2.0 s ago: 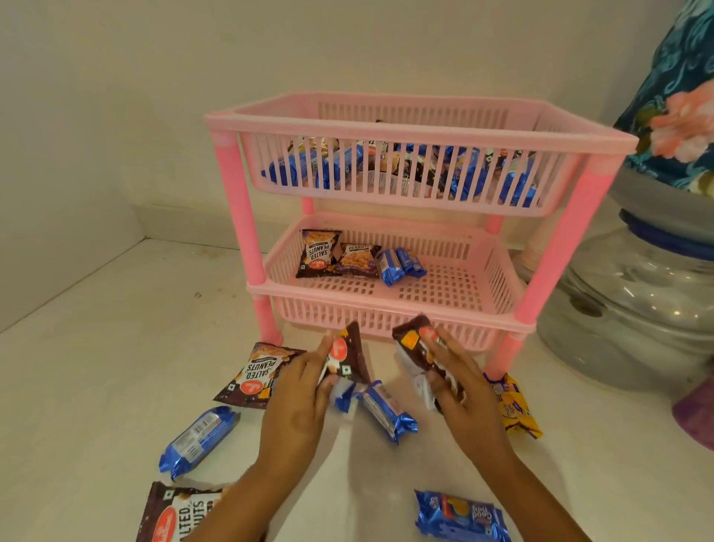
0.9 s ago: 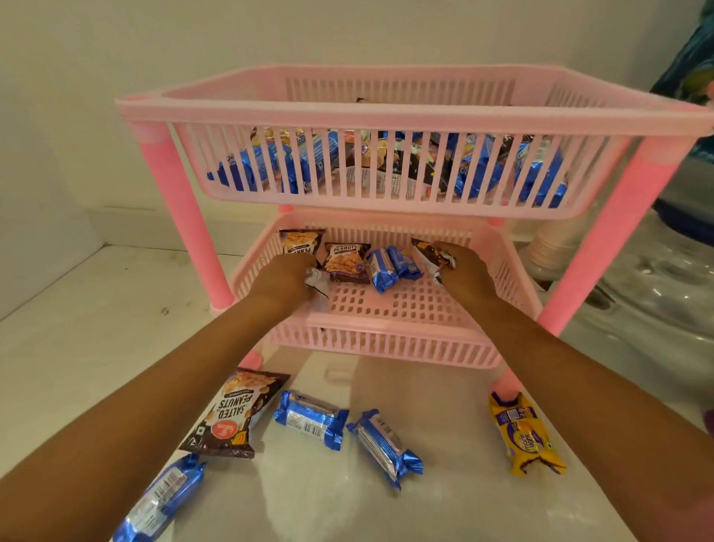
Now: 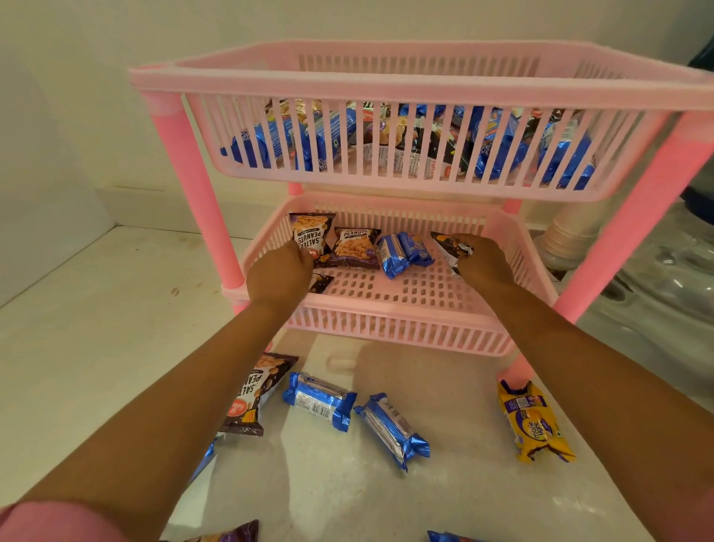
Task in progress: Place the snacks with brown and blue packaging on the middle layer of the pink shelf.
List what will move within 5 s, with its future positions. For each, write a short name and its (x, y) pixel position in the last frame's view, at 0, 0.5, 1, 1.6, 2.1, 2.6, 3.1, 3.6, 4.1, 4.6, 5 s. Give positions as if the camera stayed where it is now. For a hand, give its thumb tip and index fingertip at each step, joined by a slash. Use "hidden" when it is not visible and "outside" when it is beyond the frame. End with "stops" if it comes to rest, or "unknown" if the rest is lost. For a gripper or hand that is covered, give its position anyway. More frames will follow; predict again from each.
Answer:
brown salted peanuts packet: (317, 283) (316, 277) (319, 273) (301, 283) stops
brown salted peanuts packet: (254, 393) (254, 393) (254, 393) (259, 387) (271, 387) (274, 360) (348, 262) (364, 284) (362, 287) (348, 285) (348, 285)
brown salted peanuts packet: (223, 535) (223, 535) (223, 535) (223, 535) outside outside (427, 275) (396, 286) (393, 292) (405, 295) (405, 295)
blue biscuit packet: (319, 400) (319, 400) (319, 400) (319, 400) (319, 400) (319, 400) (319, 400) (319, 400) (319, 400) (328, 405) (336, 396)
blue biscuit packet: (393, 430) (393, 430) (393, 430) (393, 430) (393, 430) (393, 430) (393, 430) (393, 430) (393, 430) (401, 409) (417, 419)
left hand: (307, 247)/(299, 271) (313, 265)/(304, 276) (328, 256)/(317, 237) (276, 400)/(254, 362) (260, 387)/(277, 356) (257, 365)/(279, 332) (329, 274)/(346, 239) (349, 280)/(347, 270) (370, 267)/(359, 260) (348, 420)/(345, 375) (337, 409)/(326, 365)
right hand: (452, 261)/(451, 240) (450, 251)/(458, 236) (419, 256)/(443, 213) (514, 461)/(530, 406) outside outside (443, 283)/(436, 251) (399, 278)/(402, 274) (395, 261)/(401, 255) (398, 456)/(390, 399) (408, 449)/(400, 396)

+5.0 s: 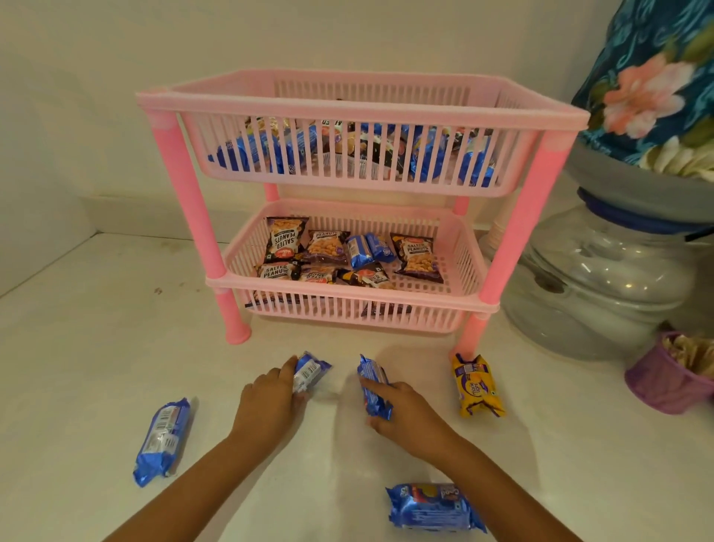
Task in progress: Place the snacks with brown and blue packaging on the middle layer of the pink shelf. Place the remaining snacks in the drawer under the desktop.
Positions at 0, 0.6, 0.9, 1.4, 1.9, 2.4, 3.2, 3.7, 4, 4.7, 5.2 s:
blue biscuit packet: (306, 374) (407, 237) (407, 253) (409, 275) (410, 295) stops
blue biscuit packet: (375, 388) (435, 256) (434, 267) (433, 281) (431, 295) stops
left hand: (306, 384)/(296, 347) (413, 250)/(389, 225) (417, 276)/(407, 259) (411, 262)/(403, 259) (406, 340)/(389, 293) (326, 475)/(301, 428) (316, 537)/(289, 484) outside outside outside outside
right hand: (366, 412)/(361, 369) (431, 270)/(426, 266) (431, 280)/(426, 281) (430, 264)/(424, 263) (415, 324)/(423, 287) (503, 479)/(503, 439) (505, 503)/(505, 462) outside outside outside outside

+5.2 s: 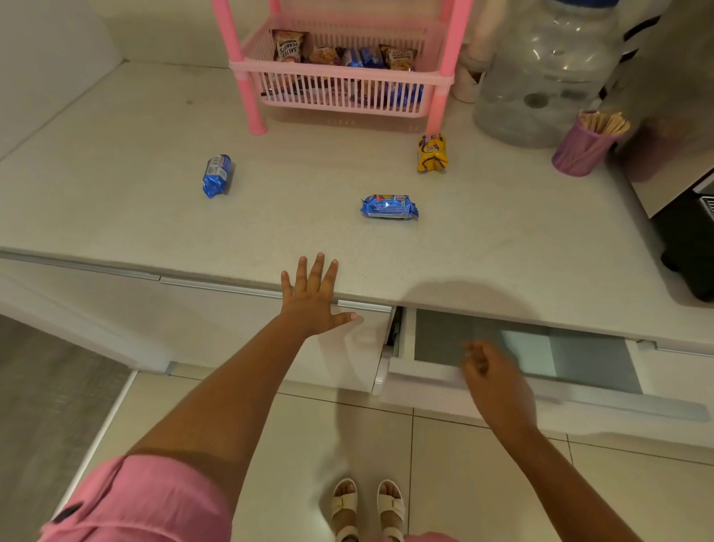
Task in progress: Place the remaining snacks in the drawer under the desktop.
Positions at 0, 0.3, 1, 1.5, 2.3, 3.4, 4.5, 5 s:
blue biscuit packet with white label: (218, 175) (218, 175) (218, 175) (218, 175) (255, 206) (436, 368) (477, 339) (477, 339)
blue Good Day biscuit packet: (389, 207) (389, 207) (389, 207) (379, 203) (390, 246) (470, 385) (499, 343) (499, 343)
white drawer: (535, 386) (547, 429) (453, 362) stops
left hand: (356, 312)/(332, 259) (355, 313)/(332, 261) (340, 305)/(324, 259) (245, 216)/(232, 181) (265, 222)/(266, 222) (454, 393)/(448, 383) (440, 273)/(435, 260) (403, 241)/(381, 216)
right hand: (466, 352)/(462, 344) (442, 375)/(459, 340) (436, 404)/(432, 375) (354, 250)/(369, 194) (402, 247)/(383, 222) (455, 390)/(466, 390) (455, 303)/(460, 315) (406, 169)/(416, 148)

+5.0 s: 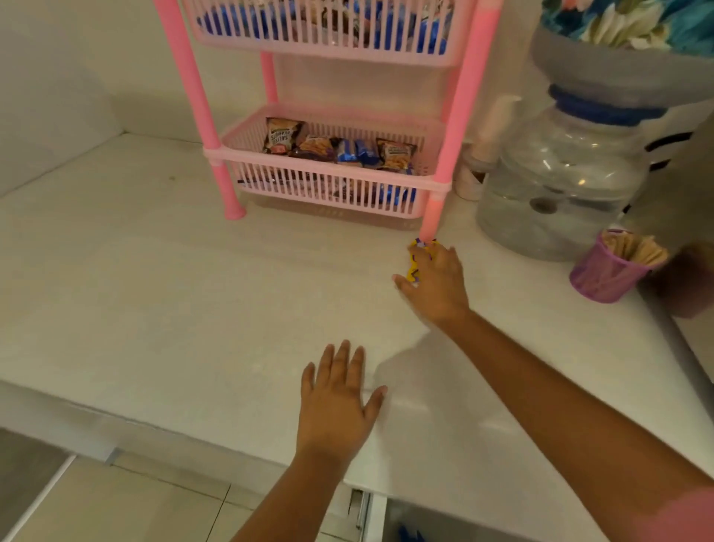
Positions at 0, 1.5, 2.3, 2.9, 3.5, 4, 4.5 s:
yellow biscuit packet: (419, 260) outside outside outside hidden hidden hidden
white drawer: (452, 527) (452, 527) (452, 527) outside outside outside outside
left hand: (380, 381)/(356, 338) (381, 385)/(361, 342) (386, 386)/(363, 343) (413, 514)/(388, 410) outside/(392, 434) (384, 486)/(394, 430) (371, 472)/(393, 433)
right hand: (396, 276)/(409, 251) outside outside outside outside/(539, 489) (513, 541)/(529, 496) outside/(527, 505)

